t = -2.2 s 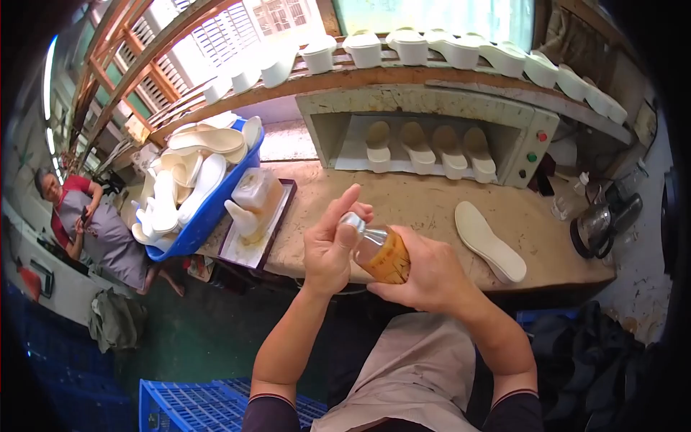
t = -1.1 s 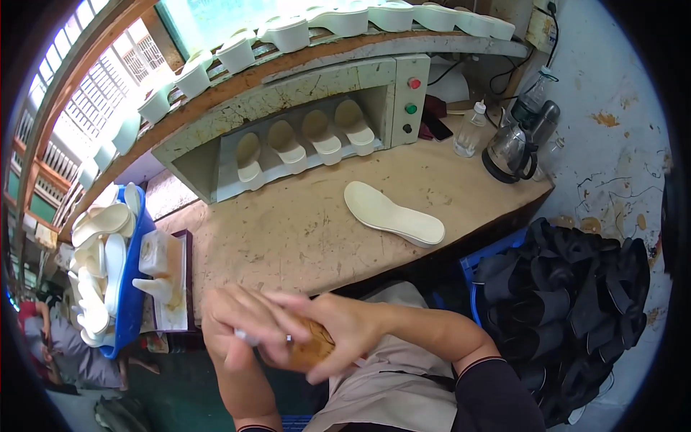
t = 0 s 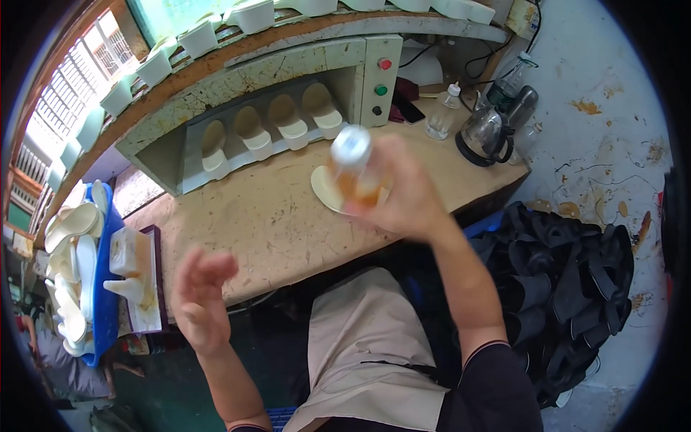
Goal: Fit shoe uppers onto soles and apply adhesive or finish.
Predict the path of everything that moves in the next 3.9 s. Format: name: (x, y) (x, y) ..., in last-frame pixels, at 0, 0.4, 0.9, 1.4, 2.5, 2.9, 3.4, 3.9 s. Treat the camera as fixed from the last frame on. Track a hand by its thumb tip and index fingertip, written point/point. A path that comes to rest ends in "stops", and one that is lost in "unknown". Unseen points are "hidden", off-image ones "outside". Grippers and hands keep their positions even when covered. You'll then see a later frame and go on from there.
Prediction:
amber tea bottle with white cap: (358, 175) (436, 123) (440, 130) stops
white wedge sole: (327, 189) (327, 189) (327, 189) (327, 189) (327, 189) (371, 257) (386, 364) (365, 381)
black shoe upper with insole: hidden hidden (626, 312) (639, 311) (456, 371) (334, 372) (363, 344) (349, 353)
left hand: (183, 317)/(200, 246) (315, 311)/(315, 303) (352, 334)/(349, 332) (614, 354)/(639, 328) (420, 369)/(428, 338) (285, 377)/(299, 358) (327, 338)/(343, 330) (330, 346)/(344, 338)
right hand: (350, 208)/(359, 147) (423, 135)/(437, 124) (625, 303)/(635, 288) (634, 332)/(646, 319) (540, 271)/(542, 238) (382, 254)/(383, 228) (416, 339)/(398, 328) (391, 356)/(385, 345)

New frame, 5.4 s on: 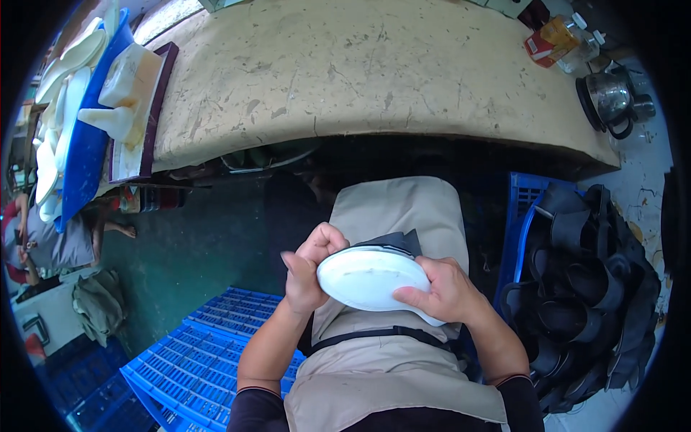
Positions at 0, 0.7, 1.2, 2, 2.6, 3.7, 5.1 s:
white wedge sole: (375, 281) (370, 299) (450, 220) (404, 245) (393, 238) (396, 257) (396, 233)
black shoe upper with insole: (387, 243) (396, 260) (405, 185) (365, 230) (360, 247) (366, 266) (357, 265)
left hand: (313, 253)/(356, 245) (346, 297)/(369, 266) (331, 293)/(330, 221) (337, 196)/(364, 191) (341, 196)/(365, 193) (352, 211)/(374, 209) (360, 240)/(358, 205)
right hand: (393, 292)/(411, 279) (389, 309)/(403, 293) (553, 219)/(487, 158) (407, 279)/(403, 227) (401, 264)/(389, 230) (403, 290)/(401, 233) (376, 284)/(380, 232)

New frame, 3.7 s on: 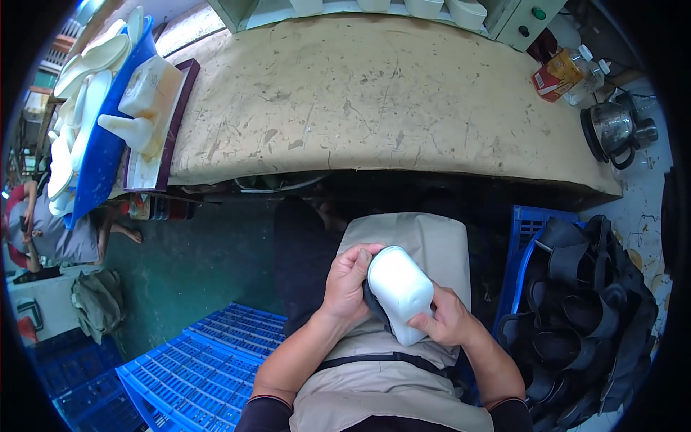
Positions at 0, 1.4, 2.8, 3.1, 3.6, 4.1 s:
white wedge sole: (401, 292) (394, 274) (395, 283) (397, 283) (350, 289) (335, 289)
black shoe upper with insole: (374, 300) (365, 297) (370, 275) (375, 283) (382, 296) (359, 291)
left hand: (364, 251)/(383, 249) (369, 276)/(369, 242) (350, 347)/(351, 265) (387, 338)/(334, 271) (352, 286)/(352, 269) (332, 284)/(335, 275)
right hand: (406, 322)/(406, 270) (382, 316)/(387, 267) (397, 292)/(398, 248) (420, 368)/(416, 251) (396, 302)/(400, 284) (357, 295)/(356, 289)

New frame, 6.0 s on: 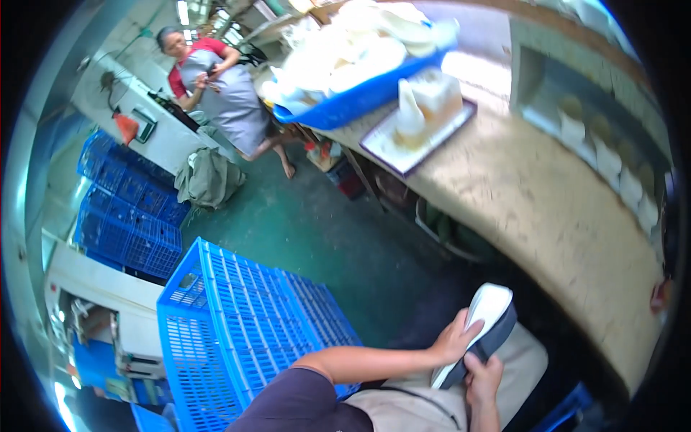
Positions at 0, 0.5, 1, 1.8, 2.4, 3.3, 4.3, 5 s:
white wedge sole: (476, 325) (509, 317) (514, 321) (491, 329) (463, 316) (533, 269) (541, 281) (633, 356)
black shoe upper with insole: (489, 340) (533, 330) (539, 337) (530, 346) (508, 333) (514, 343) (503, 342) (617, 380)
left hand: (478, 324)/(472, 316) (509, 333)/(498, 299) (511, 342)/(499, 307) (475, 342)/(485, 316) (444, 301)/(490, 297) (485, 355)/(494, 265) (499, 344)/(512, 291) unknown
right hand: (469, 360)/(472, 354) (486, 385)/(493, 377) (479, 397)/(484, 387) (446, 431)/(455, 417) (542, 397)/(562, 373) (550, 344)/(569, 309) unknown

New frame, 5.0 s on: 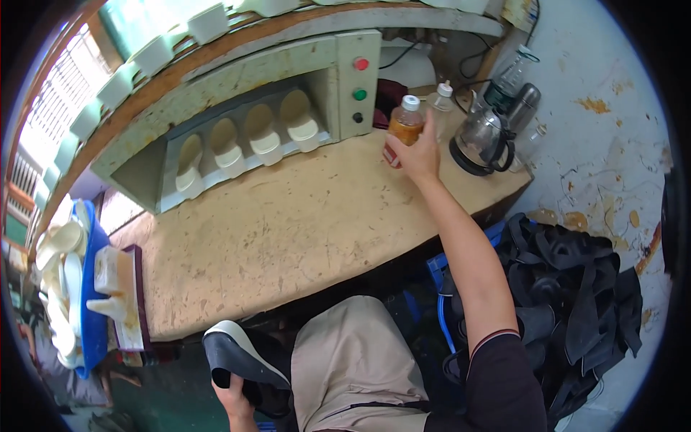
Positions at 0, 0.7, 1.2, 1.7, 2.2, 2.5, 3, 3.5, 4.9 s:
amber tea bottle with white cap: (403, 132) (365, 108) stops
white wedge sole: (246, 343) (156, 314) (138, 332) (168, 340) (156, 352) (158, 351) (160, 352) (158, 360) (171, 376)
black shoe upper with insole: (246, 370) (173, 360) (164, 379) (185, 384) (175, 388) (175, 388) (175, 387) (173, 390) (185, 398)
clear needle-tip squeeze bottle: (437, 109) (437, 109) (423, 108) (346, 190) (341, 186) (319, 218) (278, 322) (280, 315) (270, 316)
left hand: (237, 371)/(224, 349) (174, 362)/(157, 335) (160, 375)/(140, 343) (179, 384)/(168, 357) (170, 392)/(158, 371) (174, 391)/(159, 366) (177, 392)/(158, 365) (177, 396)/(155, 370) (182, 403)/(165, 375)
right hand: (391, 137)/(425, 115) (405, 112)/(422, 92) (397, 89)/(421, 73) (261, 234)/(271, 183) (243, 247)/(262, 203) (225, 298)/(209, 249) (208, 364)/(170, 348) (202, 360)/(169, 354) (195, 360)/(165, 355)

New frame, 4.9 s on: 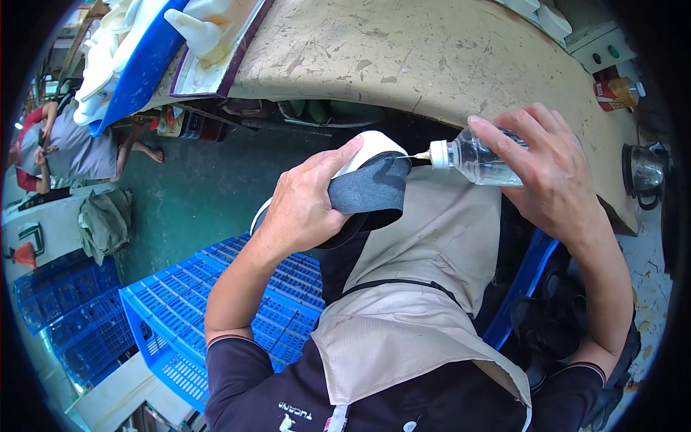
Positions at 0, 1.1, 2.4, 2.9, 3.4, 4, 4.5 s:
white wedge sole: (365, 150) (397, 132) (423, 147) (406, 174) (406, 165) (431, 250) (442, 225)
black shoe upper with insole: (365, 195) (377, 181) (423, 195) (405, 215) (402, 205) (424, 279) (433, 251)
clear needle-tip squeeze bottle: (483, 157) (497, 167) (580, 115) stops
left hand: (343, 200)/(356, 144) (376, 194)/(377, 135) (409, 200)/(412, 153) (385, 213)/(398, 177) (392, 197)/(400, 170) (416, 267)/(415, 254) (422, 244)/(429, 238)
right hand: (503, 158)/(477, 119) (530, 174)/(519, 126) (447, 200)/(446, 155) (435, 213)/(420, 179) (421, 192)/(420, 178) (437, 274)/(441, 261) (450, 253)/(445, 243)

